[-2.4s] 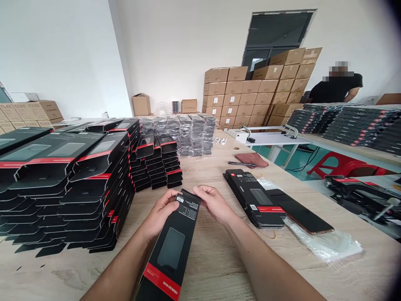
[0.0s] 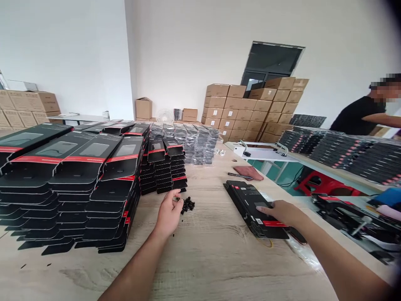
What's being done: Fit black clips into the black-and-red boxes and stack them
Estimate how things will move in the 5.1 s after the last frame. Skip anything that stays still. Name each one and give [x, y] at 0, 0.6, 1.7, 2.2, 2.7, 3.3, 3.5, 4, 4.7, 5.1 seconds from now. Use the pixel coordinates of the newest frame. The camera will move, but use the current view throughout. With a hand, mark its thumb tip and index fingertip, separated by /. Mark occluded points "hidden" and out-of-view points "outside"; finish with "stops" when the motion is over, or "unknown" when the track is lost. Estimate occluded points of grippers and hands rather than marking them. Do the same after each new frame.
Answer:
black-and-red box: [258, 207] [182, 184] [184, 176] [178, 173] [185, 182] [186, 225] [184, 224] [200, 223] [192, 228] [183, 244]
small black clip: hidden hidden [204, 202] [186, 201] hidden hidden hidden hidden hidden hidden
left hand: [182, 199]/[182, 190] [192, 203]/[191, 199] [187, 201]/[187, 199] [186, 199]/[187, 205] [194, 205]/[195, 206] [187, 202]/[197, 209] [186, 201]/[199, 206] [195, 204]/[196, 211] [185, 196]/[176, 185] [189, 200]/[190, 198]
right hand: [262, 201]/[277, 207] [197, 188]/[194, 191] [207, 203]/[204, 204] [189, 203]/[186, 205] [197, 192]/[198, 193] [199, 195]/[197, 186] [212, 188]/[207, 182] [201, 192]/[196, 190] [193, 200]/[191, 185] [198, 192]/[193, 193]

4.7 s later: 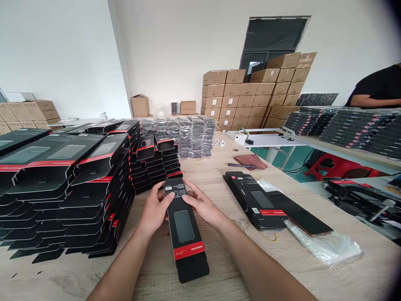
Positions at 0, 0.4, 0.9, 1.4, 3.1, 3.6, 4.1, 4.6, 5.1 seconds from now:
black-and-red box: [184, 226] [173, 244] [176, 249] [175, 248] [144, 135] stops
black-and-red box: [258, 198] [258, 198] [258, 198] [258, 198] hidden [255, 198] [177, 185] [171, 177] [171, 177]
left hand: [175, 193]/[167, 181] [178, 196]/[180, 194] [183, 205]/[184, 193] [178, 199]/[181, 190] [154, 183]/[152, 177] [170, 191]/[171, 185] [183, 201]/[190, 197] [179, 206]/[179, 199] [178, 201]/[180, 197]
right hand: [184, 196]/[183, 180] [189, 187]/[186, 188] [190, 191]/[189, 198] [190, 190]/[184, 196] [172, 133]/[178, 134] [257, 198]/[274, 202] unknown

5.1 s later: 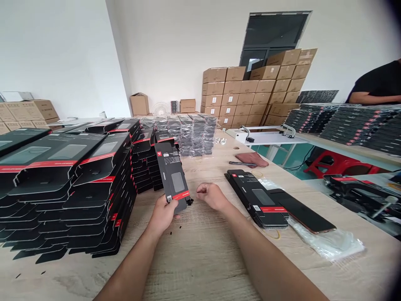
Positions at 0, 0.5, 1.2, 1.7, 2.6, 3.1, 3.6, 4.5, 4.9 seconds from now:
black-and-red box: [174, 176] [173, 172] [174, 172] [176, 180] [182, 224] [182, 224] [185, 227] [183, 226] [177, 240]
small black clip: [199, 192] [202, 197] [185, 196] hidden hidden hidden hidden hidden hidden
left hand: [180, 200]/[182, 196] [184, 201]/[183, 194] [184, 194]/[189, 194] [186, 198]/[189, 203] [184, 207]/[198, 214] [190, 210]/[197, 213] [176, 196]/[203, 213] [180, 194]/[173, 181] [179, 196]/[178, 188]
right hand: [197, 195]/[195, 194] [203, 199]/[202, 199] [188, 199]/[185, 200] [194, 186]/[194, 185] [209, 184]/[203, 181] [207, 187]/[207, 197] [199, 195]/[193, 196] [189, 196]/[189, 179] [192, 190]/[187, 192]

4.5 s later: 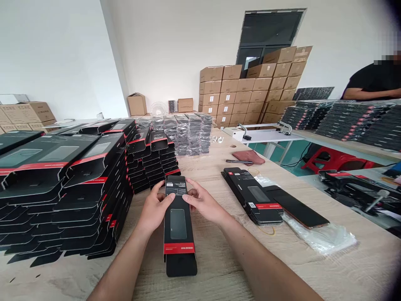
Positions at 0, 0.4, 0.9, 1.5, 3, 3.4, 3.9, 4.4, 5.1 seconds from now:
black-and-red box: [178, 225] [172, 239] [170, 247] [173, 247] [179, 210] [189, 179] [156, 132] stops
black-and-red box: [254, 193] [254, 193] [254, 193] [254, 193] [254, 193] [254, 193] [254, 193] [253, 192] [164, 170]
left hand: [175, 193]/[168, 180] [173, 195]/[173, 187] [179, 203]/[183, 196] [180, 203]/[181, 189] [159, 185]/[156, 176] [141, 178]/[143, 172] [156, 183]/[156, 178] [167, 187]/[169, 187] [175, 196]/[177, 192]
right hand: [184, 195]/[185, 178] [187, 189]/[182, 191] [191, 187]/[191, 193] [190, 191]/[190, 196] [182, 203]/[177, 182] [196, 176]/[190, 167] [187, 139]/[196, 142] [255, 188]/[266, 188] [190, 198]/[187, 196]

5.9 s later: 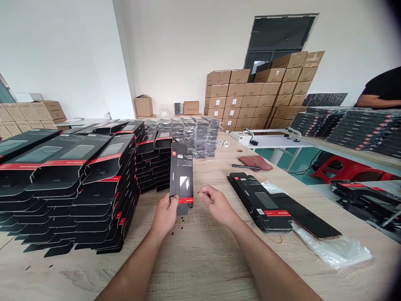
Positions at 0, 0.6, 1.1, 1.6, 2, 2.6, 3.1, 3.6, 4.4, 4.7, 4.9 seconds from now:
black-and-red box: [182, 177] [175, 172] [177, 172] [177, 172] [178, 211] [177, 230] [195, 224] [182, 230] [178, 249] [181, 251] [181, 253]
small black clip: [199, 192] [183, 202] [189, 202] hidden hidden hidden hidden hidden hidden hidden hidden
left hand: [177, 195]/[181, 198] [178, 192]/[181, 196] [180, 192]/[184, 199] [184, 195]/[190, 199] [172, 189]/[188, 190] [183, 200]/[196, 206] [194, 204]/[194, 214] [178, 194]/[172, 184] [187, 201]/[189, 198] [191, 206]/[193, 200] [191, 207]/[190, 193]
right hand: [199, 193]/[199, 198] [184, 204]/[183, 209] [191, 202]/[190, 207] [188, 201]/[184, 199] [188, 206]/[189, 213] [207, 187]/[203, 184] [200, 187]/[197, 186] [189, 201]/[189, 189] [196, 196]/[197, 195] [199, 192]/[197, 200] [197, 199]/[198, 202]

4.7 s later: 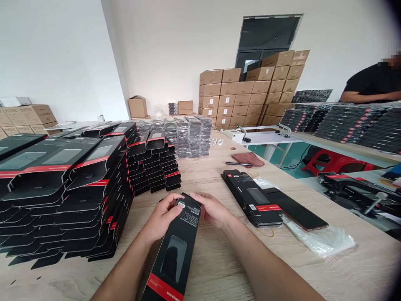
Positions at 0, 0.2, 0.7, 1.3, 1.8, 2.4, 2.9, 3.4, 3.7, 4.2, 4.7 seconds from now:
black-and-red box: [174, 251] [174, 253] [171, 244] [181, 178] [155, 131] [155, 127] [173, 180] [180, 196] [170, 137] [153, 132] [153, 132]
left hand: [183, 206]/[185, 199] [183, 206]/[183, 193] [175, 198]/[178, 191] [150, 182]/[153, 178] [161, 186]/[159, 179] [173, 193]/[175, 191] [152, 183]/[150, 173] [156, 187]/[148, 173] [151, 183]/[144, 174] [163, 187]/[154, 176] [172, 192]/[171, 184]
right hand: [192, 191]/[190, 199] [189, 198]/[191, 201] [191, 193]/[179, 193] [181, 166]/[180, 156] [180, 139]/[185, 144] [143, 137]/[148, 137] [197, 183]/[201, 189] [204, 202]/[207, 210] [186, 154]/[190, 163] [172, 142]/[178, 145] [257, 191]/[274, 194]

